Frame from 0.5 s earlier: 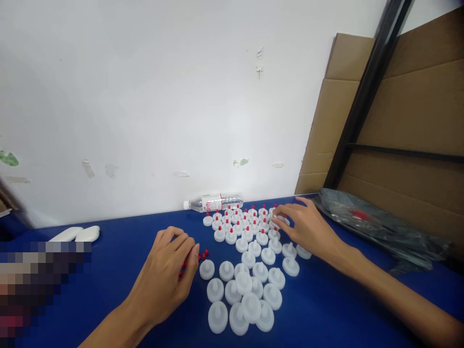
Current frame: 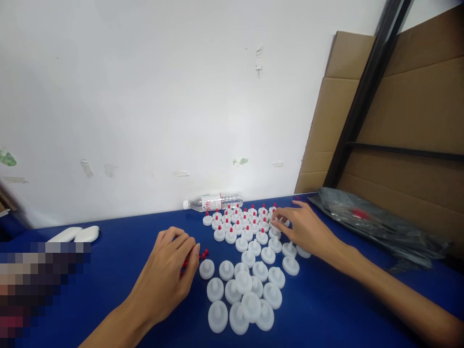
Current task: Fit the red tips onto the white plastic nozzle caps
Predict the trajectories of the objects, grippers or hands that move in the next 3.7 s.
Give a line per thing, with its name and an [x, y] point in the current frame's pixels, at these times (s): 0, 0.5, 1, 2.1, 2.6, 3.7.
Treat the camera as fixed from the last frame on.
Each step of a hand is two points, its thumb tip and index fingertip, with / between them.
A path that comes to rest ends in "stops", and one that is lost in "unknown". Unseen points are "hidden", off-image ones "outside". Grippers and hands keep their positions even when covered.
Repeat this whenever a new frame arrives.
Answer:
white nozzle cap with red tip: [276, 220] [279, 220] [282, 227] hidden hidden hidden
left hand: [197, 248]/[195, 263] [198, 248]/[196, 263] [200, 250]/[199, 263] [205, 251]/[201, 261] [199, 250]/[202, 257] [200, 252]/[206, 255]
right hand: [274, 220]/[273, 222] [276, 213]/[276, 217] [280, 223]/[280, 227] [271, 228]/[271, 231] [270, 227]/[271, 232] [263, 236]/[267, 238]

